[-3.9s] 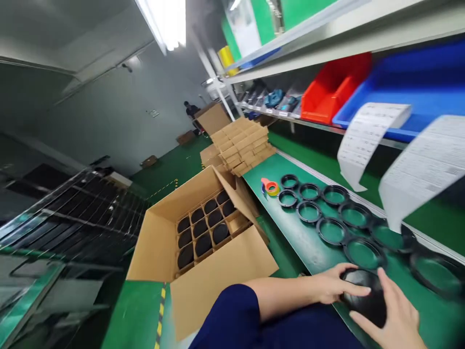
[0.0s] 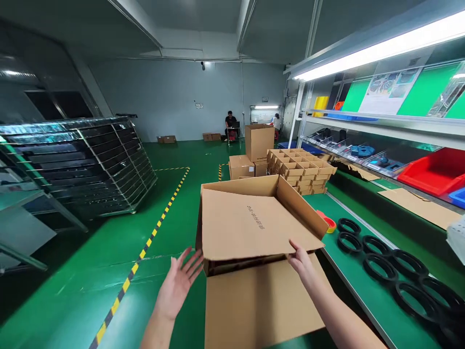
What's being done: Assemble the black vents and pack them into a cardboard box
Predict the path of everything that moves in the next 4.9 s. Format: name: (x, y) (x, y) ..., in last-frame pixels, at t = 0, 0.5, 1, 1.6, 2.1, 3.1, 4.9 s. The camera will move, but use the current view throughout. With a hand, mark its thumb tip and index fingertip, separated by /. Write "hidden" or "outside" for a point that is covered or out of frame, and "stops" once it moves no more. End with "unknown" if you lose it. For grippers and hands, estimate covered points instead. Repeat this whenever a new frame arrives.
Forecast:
flat printed cardboard sheet: (254, 223) (258, 218) (262, 233) (254, 236) (253, 225) stops
large cardboard packing box: (260, 262) (260, 262) (260, 262) (262, 240) (267, 245) (265, 262) (261, 245)
left hand: (174, 258)/(191, 250) outside/(208, 344) (213, 331)/(212, 324) (198, 221)/(202, 218) (223, 222)/(220, 217) (198, 320)/(201, 326) (204, 220)/(204, 227)
right hand: (289, 239)/(291, 237) (275, 228)/(277, 228) unknown

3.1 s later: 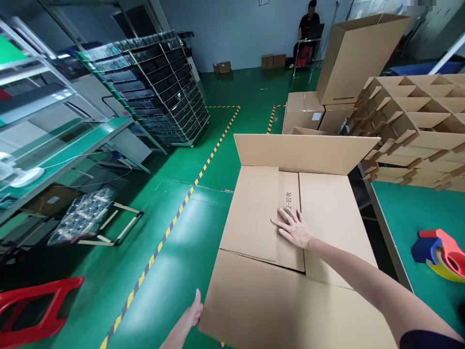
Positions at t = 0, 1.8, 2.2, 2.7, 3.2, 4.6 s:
large cardboard packing box: (291, 242) (290, 220) (285, 231) (288, 237) (279, 227) (273, 208)
left hand: (194, 292)/(200, 291) (220, 186)/(222, 191) (236, 183)/(240, 178) (249, 187)/(251, 178) (257, 196)/(259, 186) (269, 189)/(271, 179)
right hand: (279, 230)/(273, 221) (363, 181)/(362, 179) (329, 195)/(336, 180) (294, 249)/(297, 230) (245, 165)/(245, 166) (263, 170)/(273, 160)

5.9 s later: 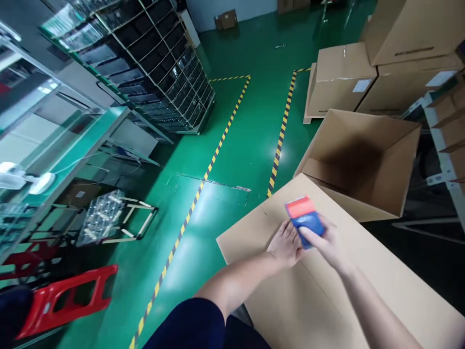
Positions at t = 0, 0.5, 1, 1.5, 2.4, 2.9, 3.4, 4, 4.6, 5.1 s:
large cardboard packing box: (327, 286) (307, 269) (307, 267) (307, 267) (313, 267) (316, 266) (346, 309) (339, 295) (368, 324) (336, 299)
orange and blue tape dispenser: (306, 222) (291, 228) (283, 224) (296, 255) (293, 261) (276, 243) (318, 301) outside outside outside
left hand: (306, 251)/(306, 230) (264, 241)/(270, 243) (261, 192)/(257, 196) (257, 189)/(254, 191) unknown
right hand: (305, 229)/(306, 225) (264, 220)/(273, 222) (256, 211)/(268, 217) (273, 234)/(287, 246) (272, 234)/(283, 246) (274, 238)/(283, 247) unknown

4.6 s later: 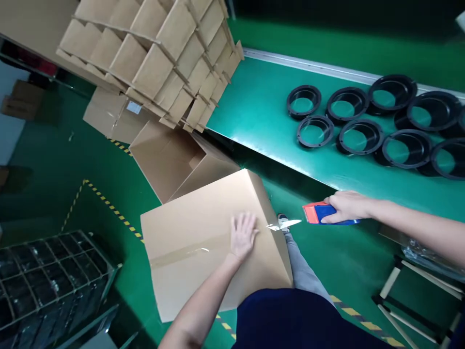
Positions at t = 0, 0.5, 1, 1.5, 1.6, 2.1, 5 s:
large cardboard packing box: (214, 247) (219, 245) (212, 246) (212, 246) (212, 246) (218, 241) (202, 265)
orange and blue tape dispenser: (325, 213) (323, 225) (314, 245) (277, 255) (279, 260) (273, 246) (163, 332)
left hand: (255, 230)/(255, 216) (295, 237)/(280, 217) (306, 223)/(301, 225) (253, 169)/(250, 173) (247, 156)/(246, 160) (249, 161)/(246, 159) (156, 209)/(156, 209)
right hand: (320, 219)/(329, 213) (311, 229)/(316, 230) (310, 252)/(310, 247) (269, 251)/(275, 255) (271, 256)/(277, 262) (267, 245)/(274, 253) (152, 338)/(166, 333)

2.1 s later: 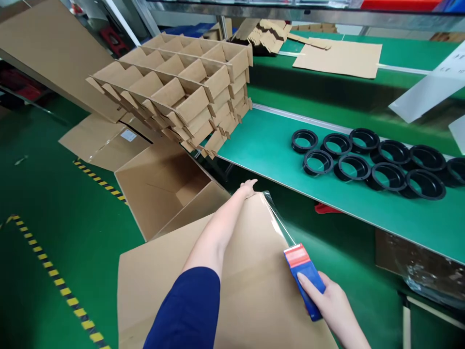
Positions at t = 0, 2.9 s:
large cardboard packing box: (225, 286) (211, 325)
orange and blue tape dispenser: (305, 279) outside
left hand: (262, 186)/(258, 185) (145, 245)/(144, 245)
right hand: (301, 278)/(306, 290) outside

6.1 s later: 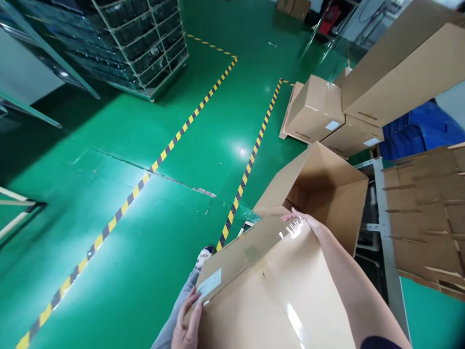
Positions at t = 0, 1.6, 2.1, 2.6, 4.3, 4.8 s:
large cardboard packing box: (272, 296) (285, 329) (293, 345) (319, 338) outside outside
left hand: (197, 306)/(199, 298) (225, 320)/(225, 283) (216, 303)/(219, 264) (328, 311)/(330, 282) outside outside

